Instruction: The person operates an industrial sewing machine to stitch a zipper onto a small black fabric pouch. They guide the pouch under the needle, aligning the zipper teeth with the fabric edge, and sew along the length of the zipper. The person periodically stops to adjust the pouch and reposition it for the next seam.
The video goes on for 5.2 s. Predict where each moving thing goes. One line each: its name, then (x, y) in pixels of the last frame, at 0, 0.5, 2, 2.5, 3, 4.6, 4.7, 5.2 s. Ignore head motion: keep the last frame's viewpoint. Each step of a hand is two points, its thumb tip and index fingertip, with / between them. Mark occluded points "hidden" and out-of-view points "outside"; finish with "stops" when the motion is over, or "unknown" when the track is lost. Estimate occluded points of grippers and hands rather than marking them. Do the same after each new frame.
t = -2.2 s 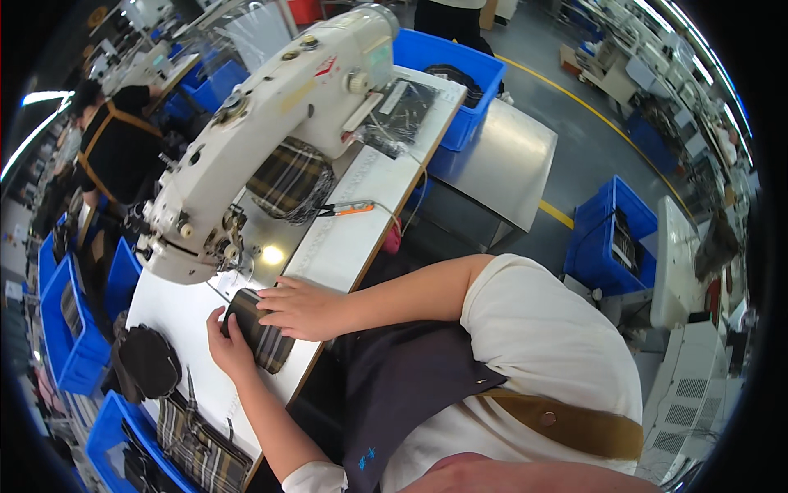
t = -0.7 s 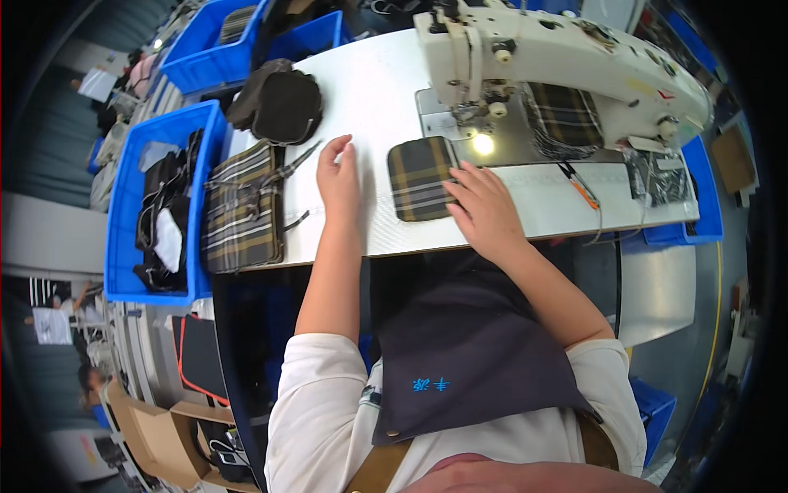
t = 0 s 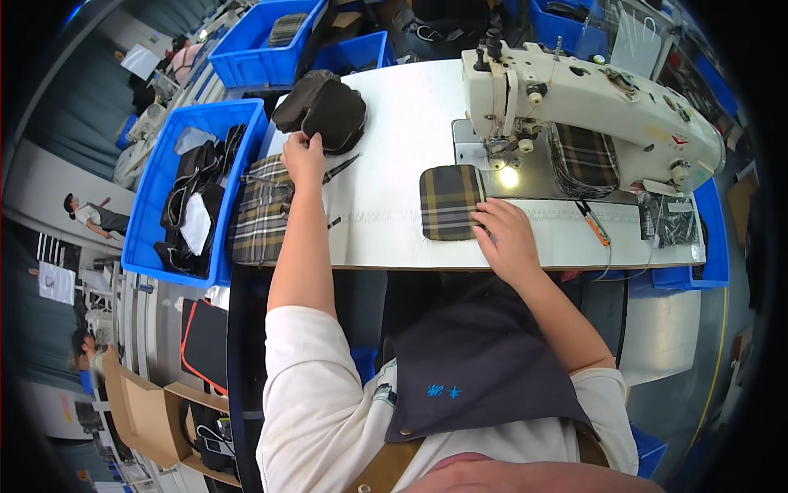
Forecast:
small black zippered pouch: (335, 116) (464, 272) (484, 294) (469, 274) (464, 305) (463, 316) (464, 314) (471, 313)
left hand: (322, 134)/(310, 136) (439, 250)/(441, 252) (448, 289)/(450, 293) (420, 244)/(445, 244) (458, 287)/(461, 291) (470, 335)/(478, 327) (474, 331)/(478, 325) (466, 302)/(465, 301)
right hand: (479, 231)/(479, 216) (486, 258)/(477, 235) (515, 253)/(517, 271) (497, 287)/(477, 277) (479, 309)/(475, 309) (471, 319)/(492, 323) (472, 317)/(494, 322) (475, 315)/(502, 321)

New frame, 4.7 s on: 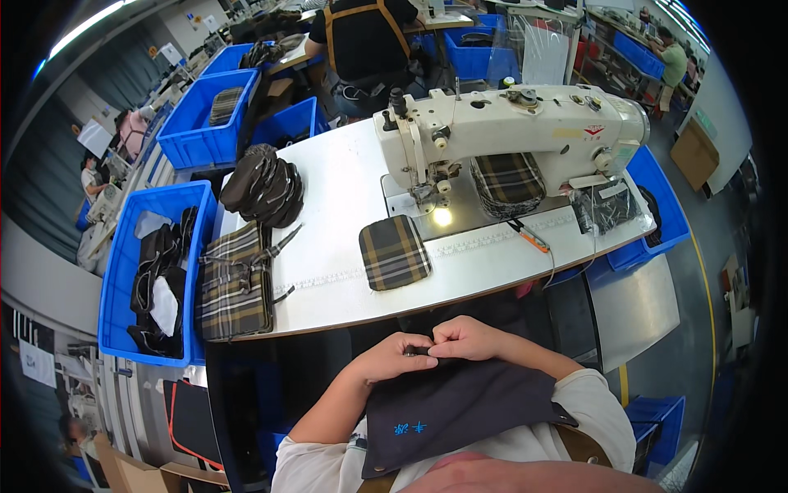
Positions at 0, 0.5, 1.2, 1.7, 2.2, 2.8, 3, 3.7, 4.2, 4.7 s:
plaid fabric panel with rounded corners: (394, 253) (394, 253) (394, 253) (419, 280) (417, 277) (415, 273) hidden hidden hidden hidden
small black zippered pouch: (420, 352) (426, 350) (394, 324) (382, 260) (383, 260) (380, 257) (381, 262) (387, 263) stops
left hand: (435, 365)/(439, 359) (421, 341)/(421, 340) (377, 294)/(380, 296) (396, 225)/(396, 226) (402, 232)/(398, 226) (401, 224)/(397, 224) (403, 230)/(398, 226) (394, 227)/(390, 220) stops
right hand: (429, 353)/(452, 352) (431, 351)/(460, 349) (430, 282)/(434, 279) (423, 267)/(426, 262) (425, 269)/(420, 264) (420, 258)/(413, 249) (425, 270)/(422, 264) (431, 272)/(429, 263) stops

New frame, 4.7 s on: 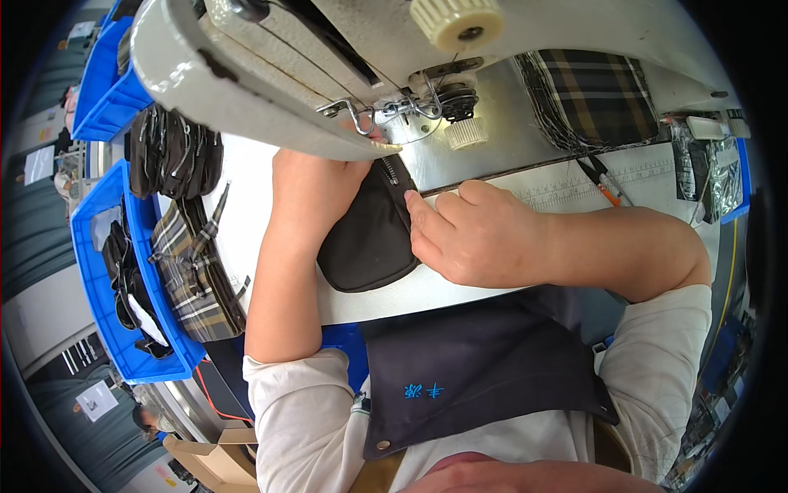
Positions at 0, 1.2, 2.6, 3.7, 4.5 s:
small black zippered pouch: (368, 224) (364, 176) (352, 145) (347, 133) (344, 135)
left hand: (372, 142)/(362, 133) (371, 73)/(366, 54) (402, 173)/(396, 131) (397, 154)/(393, 121) (388, 145)/(389, 124)
right hand: (442, 242)/(434, 222) (449, 179)/(450, 174) (457, 192)/(432, 171) (445, 183)/(428, 164) (448, 185)/(416, 157)

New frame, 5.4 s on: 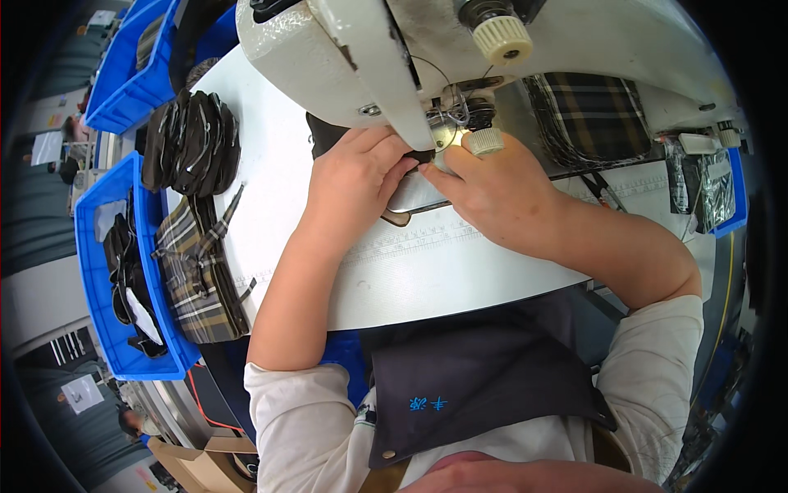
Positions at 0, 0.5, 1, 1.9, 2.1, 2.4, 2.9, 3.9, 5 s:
small black zippered pouch: (364, 143) (361, 144) (348, 138) (351, 136) (350, 134) (351, 136) (358, 155) (350, 154) (350, 151)
left hand: (407, 159)/(412, 140) (406, 160)/(407, 143) (408, 150)/(411, 134) (394, 146)/(410, 131) (398, 142)/(410, 126) (409, 159)/(409, 125) (401, 180)/(394, 146) (387, 180)/(415, 147) (401, 162)/(416, 140)
right hand: (457, 192)/(433, 169) (458, 196)/(424, 171) (453, 189)/(432, 162) (452, 181)/(436, 162) (451, 177)/(432, 156) (450, 174)/(425, 148) (455, 180)/(430, 162) (449, 190)/(430, 176) (455, 194)/(439, 176)

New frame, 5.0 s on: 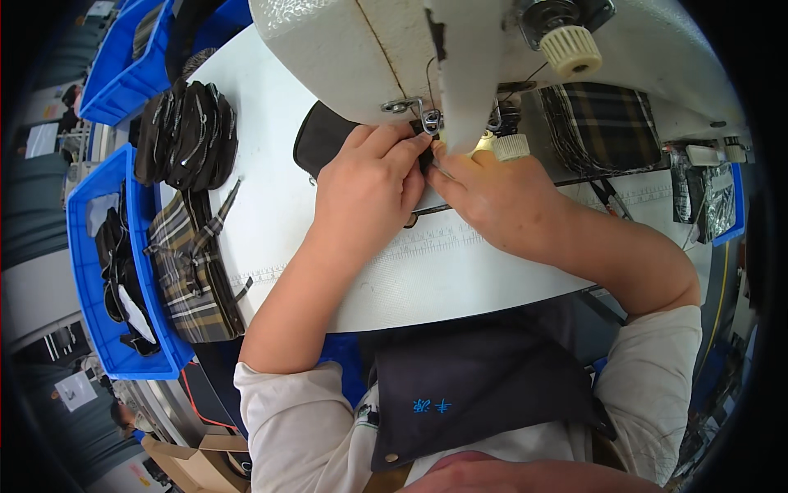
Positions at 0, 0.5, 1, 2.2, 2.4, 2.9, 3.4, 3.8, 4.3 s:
small black zippered pouch: (355, 147) (363, 156) (368, 160) (363, 160) (360, 154) (366, 155) (366, 145) stops
left hand: (408, 160)/(424, 138) (418, 176)/(422, 132) (396, 209)/(422, 155) (404, 191)/(432, 154) (410, 178)/(426, 141) (420, 178)/(410, 149) (407, 165)/(414, 126) (414, 150)/(421, 121) (413, 148)/(417, 126)
right hand: (462, 194)/(447, 176) (469, 183)/(449, 163) (451, 219)/(427, 197) (452, 223)/(445, 201) (456, 215)/(439, 190) (454, 200)/(450, 182) (445, 151)/(447, 142) (440, 147)/(445, 135) (437, 149)/(443, 143)

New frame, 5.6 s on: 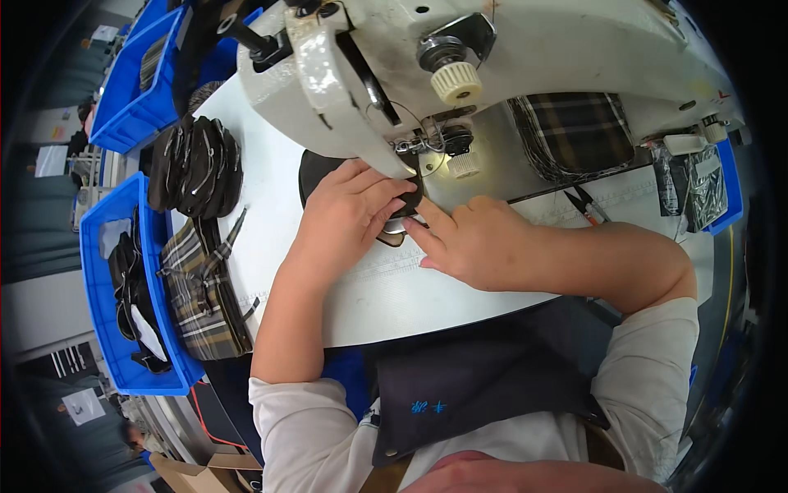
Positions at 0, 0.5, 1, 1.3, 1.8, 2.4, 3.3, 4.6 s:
small black zippered pouch: (357, 187) (363, 187) (358, 174) (354, 176) (356, 173) (355, 171) (349, 163) (359, 186)
left hand: (395, 203)/(404, 185) (407, 202)/(416, 184) (404, 184)/(410, 168) (396, 187)/(404, 167) (398, 182)/(401, 166) (401, 182)/(406, 170) (398, 163)/(403, 151) (399, 210)/(393, 172)
right hand: (433, 263)/(419, 223) (436, 263)/(425, 223) (427, 258)/(429, 213) (429, 258)/(418, 214) (427, 252)/(423, 216) (431, 250)/(421, 213) (428, 239)/(414, 200) (441, 219)/(416, 197)

